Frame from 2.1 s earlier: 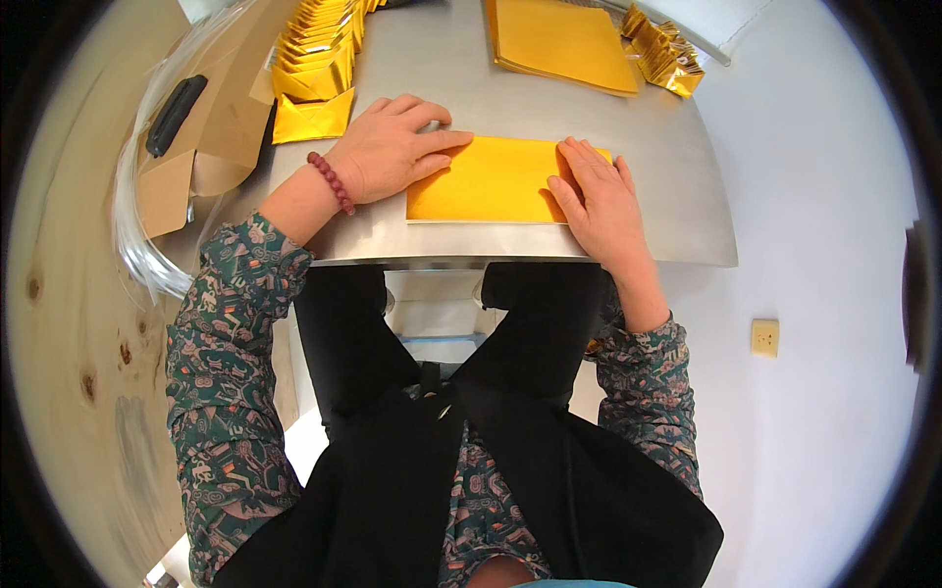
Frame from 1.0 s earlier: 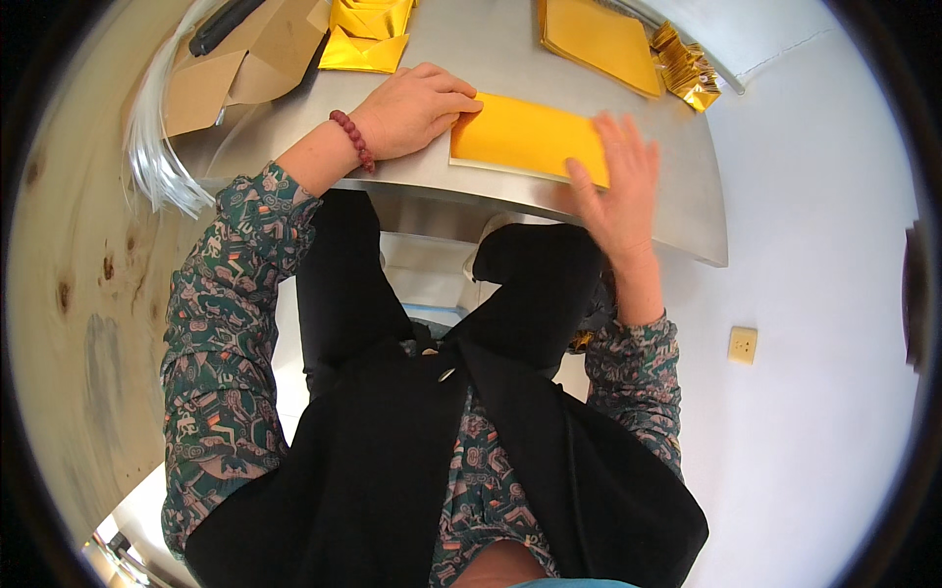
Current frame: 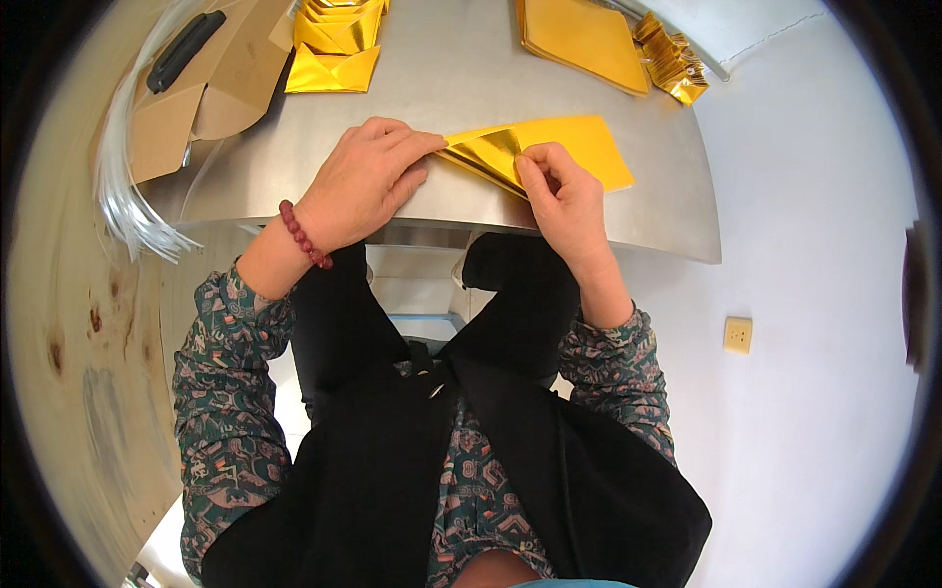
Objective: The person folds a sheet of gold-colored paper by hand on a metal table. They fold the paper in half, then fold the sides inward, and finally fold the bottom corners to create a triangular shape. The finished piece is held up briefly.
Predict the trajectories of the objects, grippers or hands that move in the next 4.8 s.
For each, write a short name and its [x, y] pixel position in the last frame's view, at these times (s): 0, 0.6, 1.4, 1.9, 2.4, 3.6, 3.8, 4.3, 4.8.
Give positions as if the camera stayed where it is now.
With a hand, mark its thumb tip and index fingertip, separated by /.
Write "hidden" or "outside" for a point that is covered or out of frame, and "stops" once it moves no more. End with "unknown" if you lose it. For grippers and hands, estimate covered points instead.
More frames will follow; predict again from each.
gold foil paper sheet: [545, 154] [546, 158] [538, 175] [537, 178] [539, 177] [546, 170] [545, 168] [549, 152] [549, 149]
left hand: [419, 169]/[437, 142] [467, 236]/[498, 181] [466, 297]/[484, 212] [465, 304]/[481, 217] [462, 304]/[482, 215] [444, 300]/[477, 204] [443, 294]/[474, 201] [467, 252]/[472, 166] [458, 216]/[462, 167]
right hand: [519, 163]/[524, 164] [532, 167]/[537, 172] [540, 180]/[543, 186] [542, 179]/[545, 189] [542, 178]/[545, 187] [530, 173]/[538, 179] [527, 171]/[537, 177] [525, 159]/[536, 161] [462, 197]/[469, 168]

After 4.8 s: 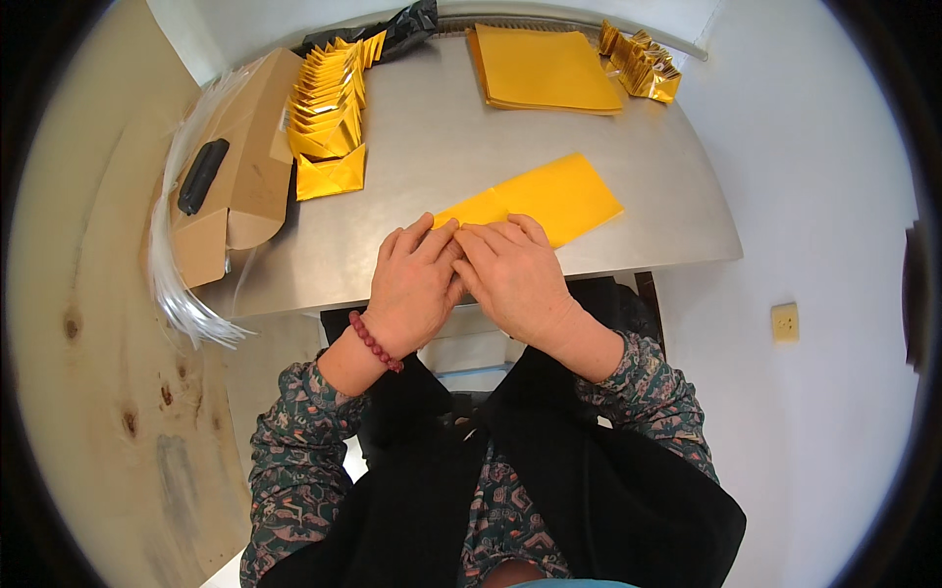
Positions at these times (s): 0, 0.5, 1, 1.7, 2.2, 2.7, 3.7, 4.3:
gold foil paper sheet: [530, 203] [530, 201] [525, 197] [501, 192] [500, 183] [513, 210] [508, 214] [513, 199]
left hand: [467, 276]/[462, 233] [487, 290]/[483, 229] [454, 274]/[450, 219] [431, 286]/[442, 240] [470, 300]/[489, 256] [634, 290]/[655, 248] [465, 252]/[470, 231] [459, 269]/[467, 235]
right hand: [466, 261]/[466, 236] [526, 290]/[512, 251] [531, 279]/[513, 245] [515, 259]/[515, 239] [518, 217]/[536, 219] [469, 207]/[507, 191] [516, 283]/[494, 210] [520, 244]/[511, 220]

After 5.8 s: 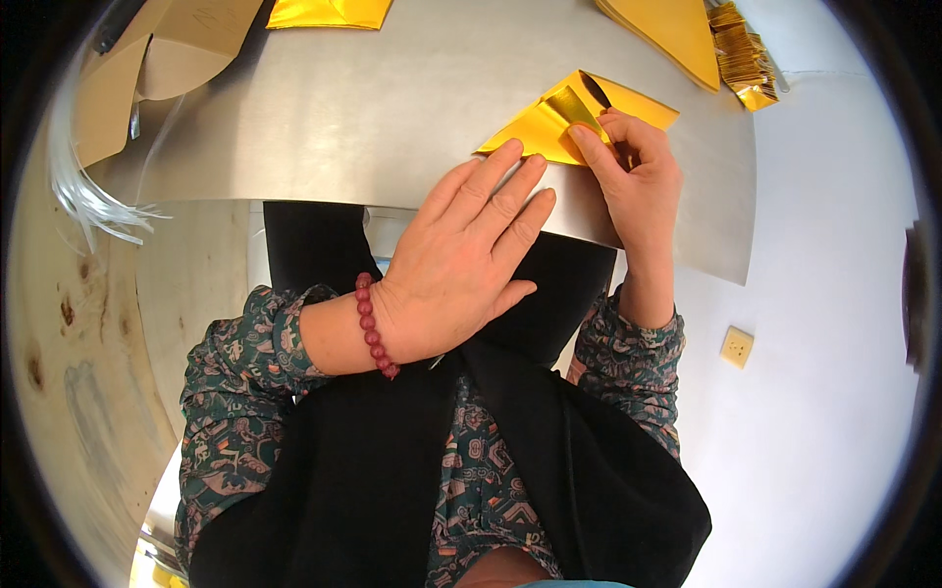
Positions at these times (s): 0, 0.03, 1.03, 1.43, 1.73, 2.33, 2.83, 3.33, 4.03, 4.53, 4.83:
gold foil paper sheet: [577, 119] [576, 119] [581, 124] [576, 124] [575, 126] [578, 126] [578, 125] [580, 124] [589, 120] [606, 111] [604, 83]
left hand: [517, 286]/[554, 197] [515, 288]/[553, 199] [502, 305]/[549, 213] [497, 305]/[540, 215] unknown
right hand: [575, 132]/[595, 129] [575, 133]/[595, 130] [578, 141]/[598, 136] [573, 141]/[595, 136] [573, 141]/[595, 139] [574, 139]/[598, 141] [573, 138]/[600, 142] [572, 138]/[605, 142] [571, 135]/[607, 139] [590, 117]/[618, 120] [532, 159]/[552, 117]

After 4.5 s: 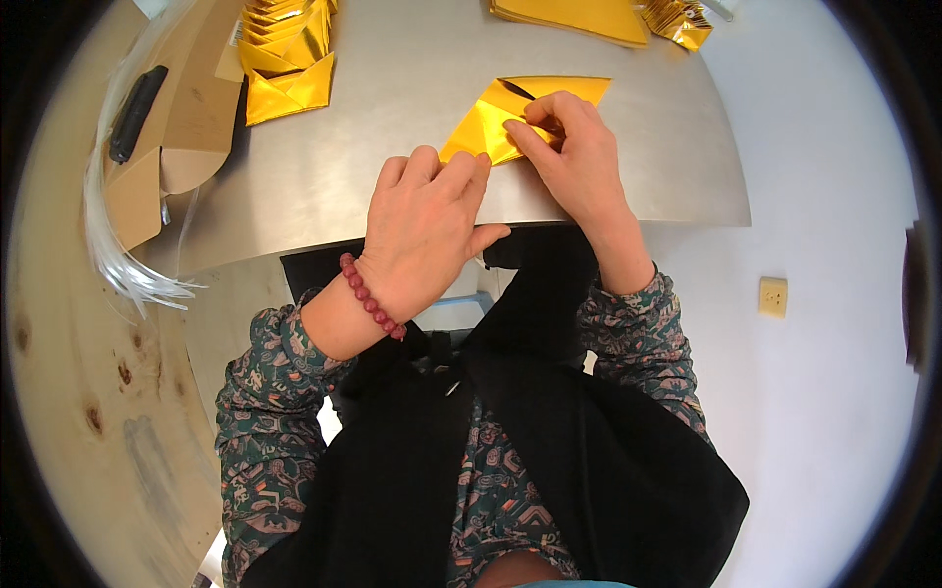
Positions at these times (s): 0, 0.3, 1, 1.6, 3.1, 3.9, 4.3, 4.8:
gold foil paper sheet: [518, 118] [508, 96] [499, 101] [505, 86] [482, 155] [488, 146] [513, 155] [520, 157]
left hand: [492, 230]/[488, 161] [469, 207]/[469, 150] [473, 207]/[489, 143] [421, 196]/[424, 144] [437, 214]/[445, 174] [455, 121]/[456, 95] [477, 170]/[479, 143] [486, 210]/[496, 173]
right hand: [510, 129]/[536, 121] [471, 180]/[475, 141] [506, 179]/[502, 142] [510, 164]/[514, 126] [524, 192]/[526, 136] [532, 141]/[527, 111] [544, 179]/[539, 153] [553, 161]/[549, 150]

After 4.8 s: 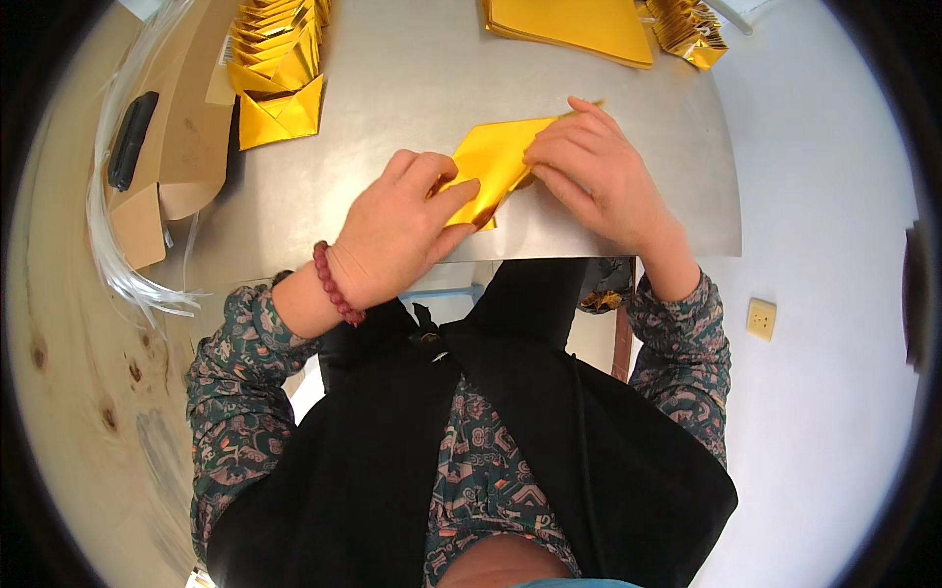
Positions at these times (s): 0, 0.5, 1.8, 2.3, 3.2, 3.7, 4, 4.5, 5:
gold foil paper sheet: [500, 165] [481, 172] [485, 180] [483, 179] [486, 181] [484, 182] [480, 187] [480, 182] [482, 179]
left hand: [462, 224]/[473, 184] [447, 260]/[460, 221] [457, 286]/[474, 238] [455, 284]/[472, 236] [465, 169]/[479, 128] [463, 166]/[484, 99] [454, 165]/[488, 80] stops
right hand: [541, 169]/[536, 156] [487, 152]/[488, 116] [487, 147]/[492, 110] [481, 148]/[490, 112] [479, 156]/[488, 112] [475, 173]/[479, 108] [474, 172]/[479, 108] [490, 227]/[490, 159] [487, 302]/[480, 237]

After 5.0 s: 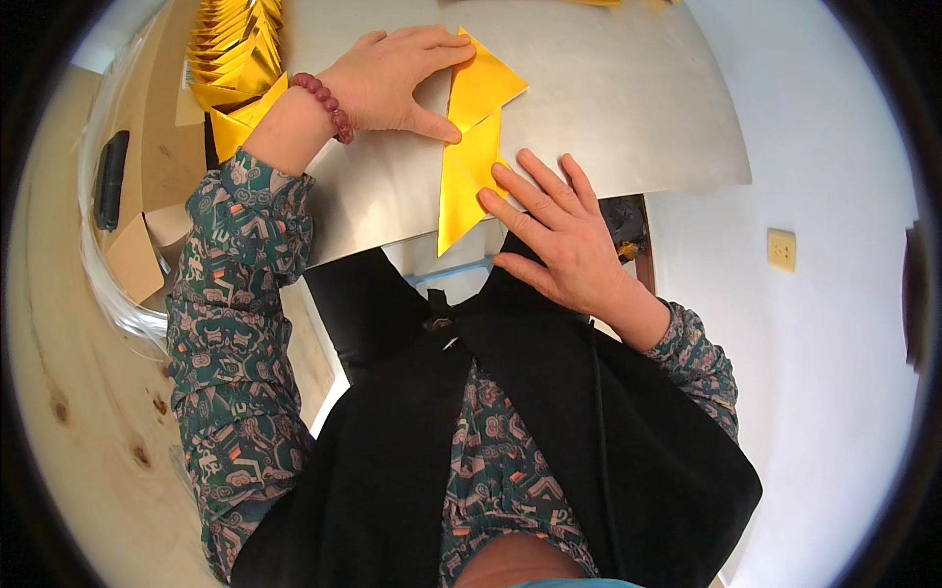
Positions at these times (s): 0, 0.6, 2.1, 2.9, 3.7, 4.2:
gold foil paper sheet: [474, 140] [486, 160] [493, 134] [495, 126] [493, 117] [453, 68]
left hand: [442, 127]/[465, 46] [453, 163]/[465, 63] [443, 160]/[467, 61] [467, 143]/[471, 74] [476, 133]/[449, 80] [438, 81]/[443, 66]
right hand: [499, 257]/[483, 196] [516, 223]/[506, 189] [511, 177]/[539, 183] [502, 174]/[539, 171] [496, 179]/[531, 168] [492, 131]/[517, 95]

